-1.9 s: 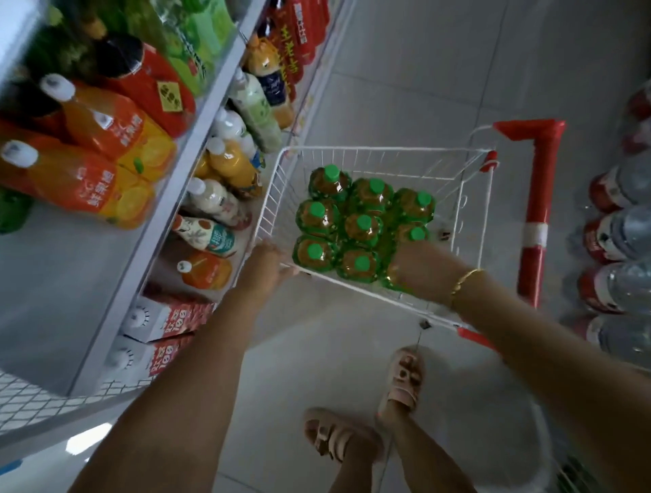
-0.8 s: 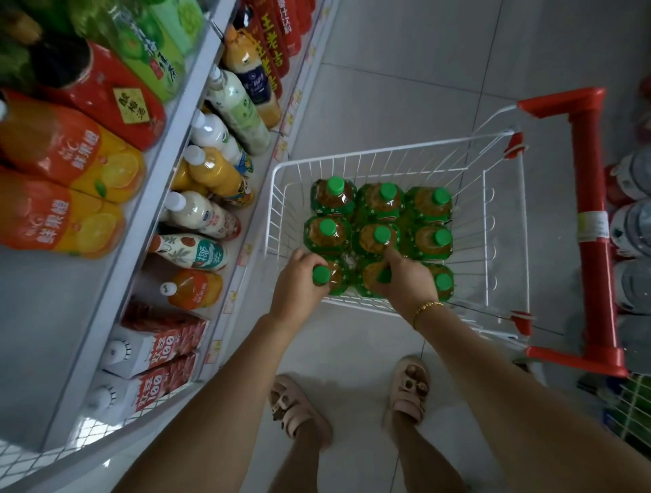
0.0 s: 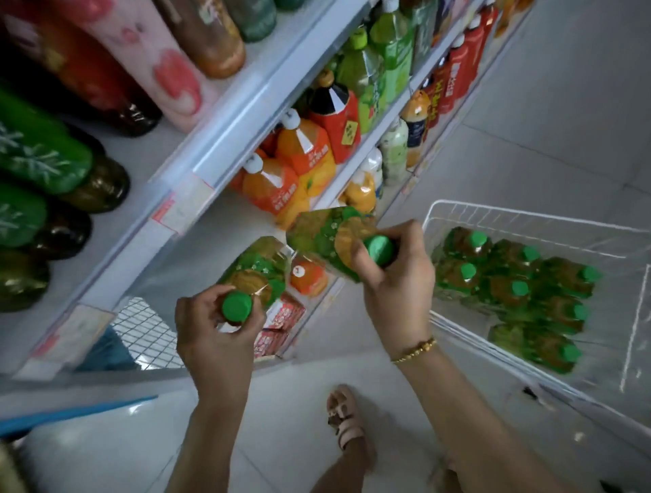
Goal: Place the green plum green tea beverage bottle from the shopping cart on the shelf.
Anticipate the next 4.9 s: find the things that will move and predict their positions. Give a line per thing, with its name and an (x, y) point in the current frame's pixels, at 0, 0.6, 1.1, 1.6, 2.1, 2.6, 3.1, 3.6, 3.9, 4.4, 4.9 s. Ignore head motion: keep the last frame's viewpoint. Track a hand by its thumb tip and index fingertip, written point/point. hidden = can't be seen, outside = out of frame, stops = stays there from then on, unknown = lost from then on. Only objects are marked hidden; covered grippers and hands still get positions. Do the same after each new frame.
green plum green tea bottle: (254, 276) (179, 295) (173, 311) (157, 295) (107, 250) (108, 244) (114, 273) stops
green plum green tea bottle: (334, 240) (212, 252) (204, 271) (191, 256) (138, 217) (141, 215) hidden hidden hidden hidden (127, 208)
green plum green tea bottle: (455, 276) hidden hidden hidden hidden hidden hidden (450, 296) (452, 306) (429, 351) (260, 364)
green plum green tea bottle: (506, 292) (506, 292) (506, 292) (506, 292) (506, 292) (506, 292) (506, 292) (506, 292) (489, 299) (501, 288) (297, 298)
left hand: (264, 305)/(235, 290) (167, 285)/(155, 288) (132, 285)/(125, 285) (186, 294)/(129, 302) (130, 263)/(108, 265) (133, 258)/(120, 257) (333, 249)/(336, 262) (472, 286)/(478, 267) (466, 283)/(469, 273) (423, 293)/(417, 277) (247, 311)/(229, 302)
right hand: (352, 243)/(382, 240) (209, 246)/(226, 227) (154, 251)/(150, 231) (199, 271)/(196, 238) (156, 227)/(172, 204) (169, 227)/(172, 220) (336, 260)/(356, 261) (503, 295)/(505, 272) (489, 281)/(503, 273) (522, 250)/(551, 237) (294, 264)/(307, 241)

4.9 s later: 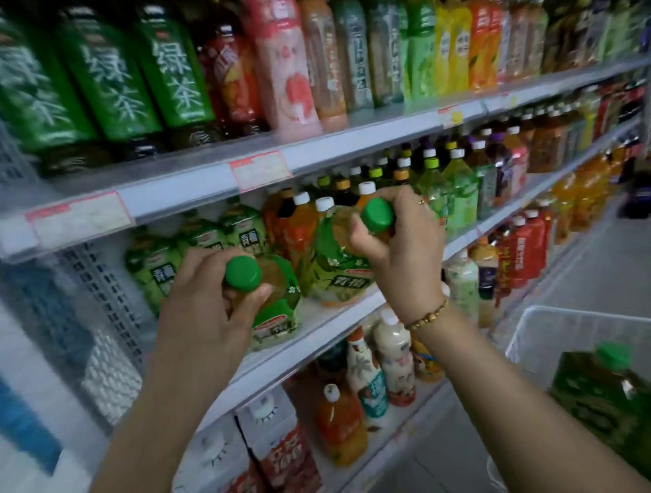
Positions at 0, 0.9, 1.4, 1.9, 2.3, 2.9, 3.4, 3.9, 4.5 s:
green plum green tea bottle: (264, 300) (167, 299) (203, 270) (202, 265) (196, 263) stops
green plum green tea bottle: (346, 254) (221, 278) (243, 249) (245, 246) (241, 237) stops
green plum green tea bottle: (621, 379) (621, 379) (621, 379) (621, 379) (621, 379) (605, 405) (598, 385) (431, 266) (192, 317)
green plum green tea bottle: outside outside outside outside outside outside outside (547, 223) (248, 266)
left hand: (270, 284)/(256, 256) (182, 293)/(130, 271) (212, 276)/(188, 280) (209, 279)/(201, 283) (436, 273)/(429, 300) (623, 374)/(615, 367) (606, 340)/(577, 326) (427, 192)/(399, 199) (191, 275)/(174, 272)
right hand: (352, 215)/(372, 206) (200, 285)/(233, 230) (254, 266)/(254, 223) (257, 278)/(253, 258) (455, 278)/(484, 291) outside outside (591, 138)/(627, 134) (243, 222)/(262, 213)

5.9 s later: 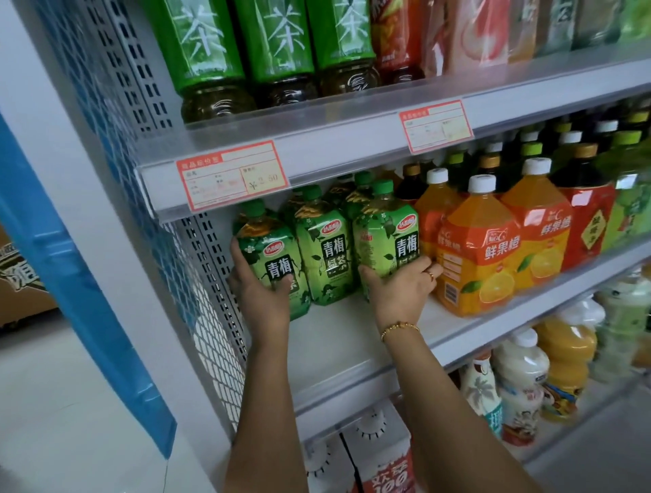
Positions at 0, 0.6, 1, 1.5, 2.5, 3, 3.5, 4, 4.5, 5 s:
green plum green tea bottle: (273, 264) (248, 220) stops
green plum green tea bottle: (389, 242) (410, 231) stops
green plum green tea bottle: hidden hidden hidden hidden hidden outside (351, 303) (285, 304) (286, 299) (284, 288)
green plum green tea bottle: hidden hidden hidden hidden hidden outside (487, 231) (355, 289) (350, 275) (339, 265)
left hand: (292, 275)/(231, 235) (370, 285)/(365, 276) outside unknown
right hand: (360, 268)/(415, 259) (398, 286)/(409, 279) outside unknown

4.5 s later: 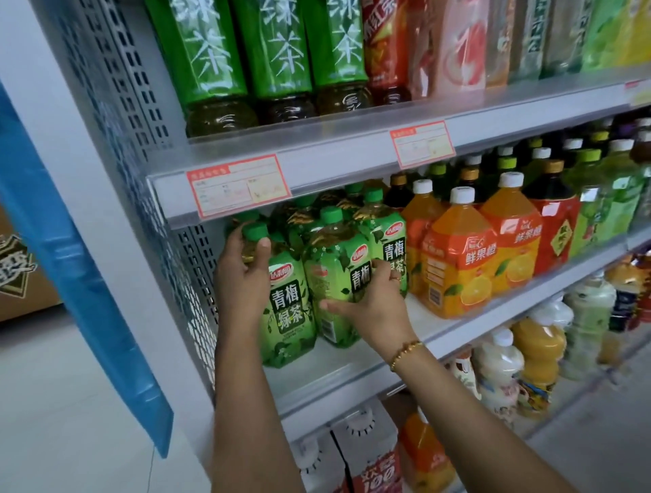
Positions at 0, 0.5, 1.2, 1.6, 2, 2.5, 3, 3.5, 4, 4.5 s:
green plum green tea bottle: (341, 280) (331, 271) hidden hidden hidden (332, 268) (332, 268) (332, 268) (332, 268) hidden
green plum green tea bottle: outside outside outside outside outside outside (438, 258) (408, 271) (433, 269) (433, 269)
left hand: (262, 236)/(253, 219) (257, 250)/(247, 244) outside outside outside outside (458, 298)/(395, 241) (431, 288)/(375, 259) (436, 305)/(385, 286) outside
right hand: (316, 305)/(369, 260) (328, 296)/(348, 281) outside outside outside outside (537, 218)/(511, 197) (454, 315)/(483, 302) (470, 310)/(484, 309) unknown

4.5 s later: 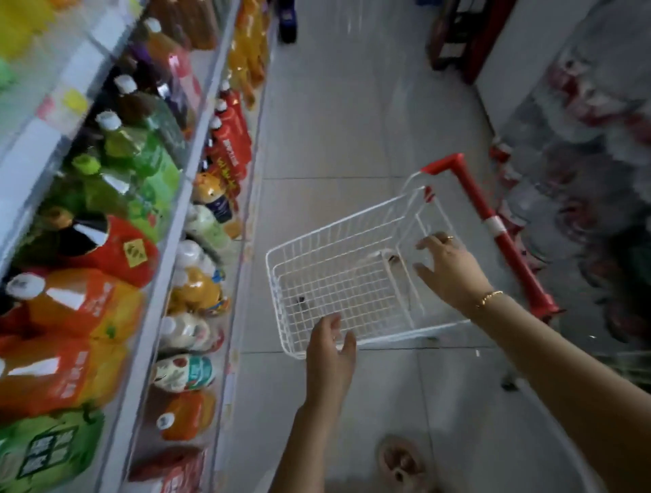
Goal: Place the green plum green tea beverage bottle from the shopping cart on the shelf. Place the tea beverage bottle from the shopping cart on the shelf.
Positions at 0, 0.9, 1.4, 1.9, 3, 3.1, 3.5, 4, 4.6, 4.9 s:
white wire shopping cart with red handle: (366, 280) (425, 326) (447, 407) outside outside outside outside outside hidden hidden
left hand: (351, 331)/(343, 314) (537, 391)/(521, 349) outside outside outside outside outside outside outside outside
right hand: (416, 263)/(419, 249) (601, 416)/(582, 397) outside/(556, 443) outside unknown

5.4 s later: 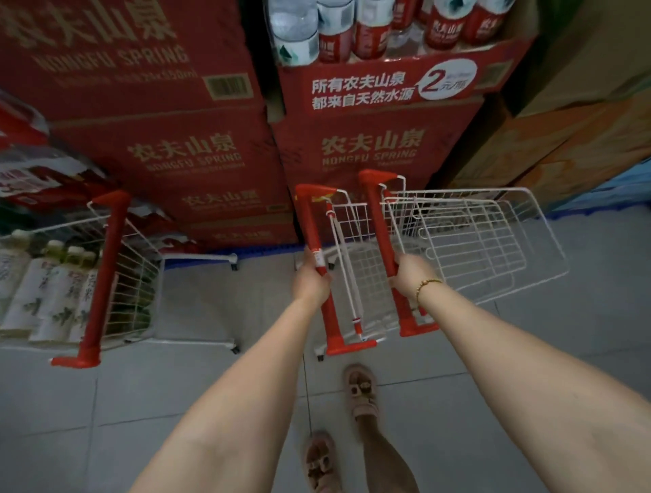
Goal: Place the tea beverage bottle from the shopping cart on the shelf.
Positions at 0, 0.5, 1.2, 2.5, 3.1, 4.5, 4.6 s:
white wire shopping cart with red handle: (417, 264) (428, 220) (289, 204) hidden hidden hidden hidden
white wire shopping cart with red handle: (473, 252) (476, 218) (312, 187) hidden hidden hidden hidden
shopping cart loaded with white-label tea bottles: (66, 290) (66, 290) (64, 285) (84, 291) (52, 389) outside outside
left hand: (326, 270)/(308, 244) (329, 232)/(314, 208) (69, 334)/(47, 330) (85, 333)/(87, 354) (44, 475)/(49, 478) outside outside
right hand: (394, 275)/(393, 267) (385, 254)/(389, 250) (109, 253)/(97, 233) (108, 255)/(114, 266) (81, 368)/(84, 371) outside outside

